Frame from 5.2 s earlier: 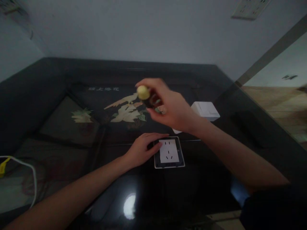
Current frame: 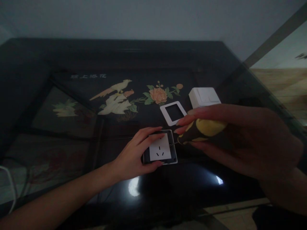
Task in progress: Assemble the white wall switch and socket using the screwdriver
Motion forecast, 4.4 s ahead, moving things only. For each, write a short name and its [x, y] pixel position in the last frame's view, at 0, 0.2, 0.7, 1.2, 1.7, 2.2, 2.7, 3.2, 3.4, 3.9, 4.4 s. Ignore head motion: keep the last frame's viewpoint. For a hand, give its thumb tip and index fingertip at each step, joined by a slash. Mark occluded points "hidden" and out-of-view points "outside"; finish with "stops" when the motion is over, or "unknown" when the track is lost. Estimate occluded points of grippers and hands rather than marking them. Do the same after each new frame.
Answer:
yellow and black screwdriver: [198, 130] [198, 129] [198, 129] [197, 129] [197, 129] [198, 130] [199, 131] [199, 131] [198, 133] [197, 143] [203, 138]
right hand: [193, 140]/[178, 119] [192, 141]/[179, 118] [192, 141]/[179, 118] [193, 144]/[182, 118] [192, 144]/[181, 117] [192, 145]/[181, 119] [188, 144]/[180, 122] [187, 143]/[179, 122] [187, 144]/[174, 131] [189, 149]/[179, 139] [193, 149]/[182, 136]

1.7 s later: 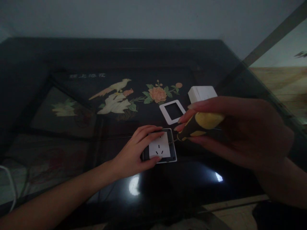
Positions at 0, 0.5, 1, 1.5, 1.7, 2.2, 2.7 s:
yellow and black screwdriver: [196, 126] [196, 126] [197, 127] [197, 127] [197, 129] [195, 139] [201, 134]
right hand: [191, 141]/[180, 113] [191, 141]/[179, 116] [187, 141]/[179, 119] [186, 140]/[178, 118] [186, 141]/[173, 128] [188, 145]/[178, 136] [192, 145]/[180, 132]

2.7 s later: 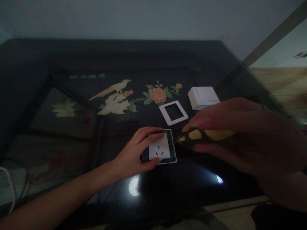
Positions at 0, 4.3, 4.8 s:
yellow and black screwdriver: [201, 136] hidden [198, 130]

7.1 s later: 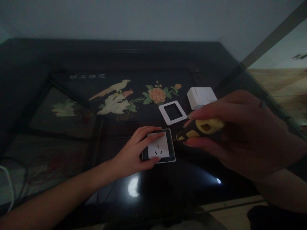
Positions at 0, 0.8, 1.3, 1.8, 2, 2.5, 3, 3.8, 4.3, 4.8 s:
yellow and black screwdriver: [197, 130] [201, 125] [197, 112] [174, 127] [174, 130] [167, 126] [163, 125] stops
small metal screw: hidden hidden hidden hidden hidden hidden hidden hidden [141, 140] [148, 145]
left hand: [158, 157]/[165, 135] [148, 135]/[157, 130] [147, 135]/[158, 131] [141, 127]/[146, 124] [144, 131]/[148, 126] [145, 130]/[151, 127] [155, 101]/[157, 97] [151, 98]/[152, 99] [139, 135]/[140, 135] [148, 147]/[150, 146]
right hand: [184, 136]/[179, 120] [193, 136]/[186, 104] [191, 122]/[200, 102] [177, 130]/[178, 127] [175, 132]/[172, 130] [174, 131]/[167, 129] [166, 159]/[162, 137] [163, 166]/[157, 135] [166, 161]/[158, 134] [165, 160]/[158, 134]

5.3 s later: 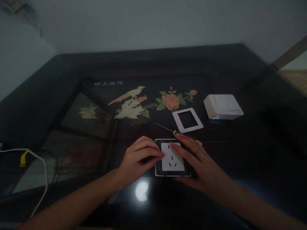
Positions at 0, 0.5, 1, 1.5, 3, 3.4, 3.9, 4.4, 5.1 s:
yellow and black screwdriver: [177, 134] [177, 134] [177, 134] [177, 134] [165, 129] [188, 118] [123, 117] [124, 128] [126, 133]
left hand: [162, 157]/[165, 157] [161, 156]/[165, 158] [161, 156]/[162, 158] [160, 153]/[162, 155] [196, 147]/[198, 140] [190, 124]/[192, 119] [125, 113]/[113, 91] [128, 131]/[111, 108] [133, 138]/[116, 113]
right hand: [177, 173]/[171, 145] [177, 173]/[170, 146] [177, 174]/[170, 146] [177, 174]/[170, 147] [212, 127]/[206, 123] [217, 128]/[210, 123] [174, 185]/[168, 147] [173, 177]/[170, 142] [174, 177]/[169, 142]

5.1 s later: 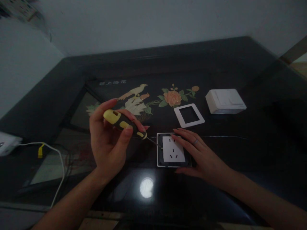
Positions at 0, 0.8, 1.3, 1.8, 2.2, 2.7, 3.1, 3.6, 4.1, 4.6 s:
yellow and black screwdriver: [129, 125] [157, 132] [154, 135] [153, 140] [151, 126] [153, 132] [153, 135] [152, 136] [147, 134] [148, 134]
left hand: [134, 128]/[119, 105] [167, 147]/[175, 122] [157, 144]/[172, 131] [160, 145]/[170, 135] [158, 141]/[165, 113] [157, 144]/[172, 123] [158, 142]/[171, 126] [161, 145]/[169, 127] [163, 146]/[165, 125] [162, 143]/[162, 124]

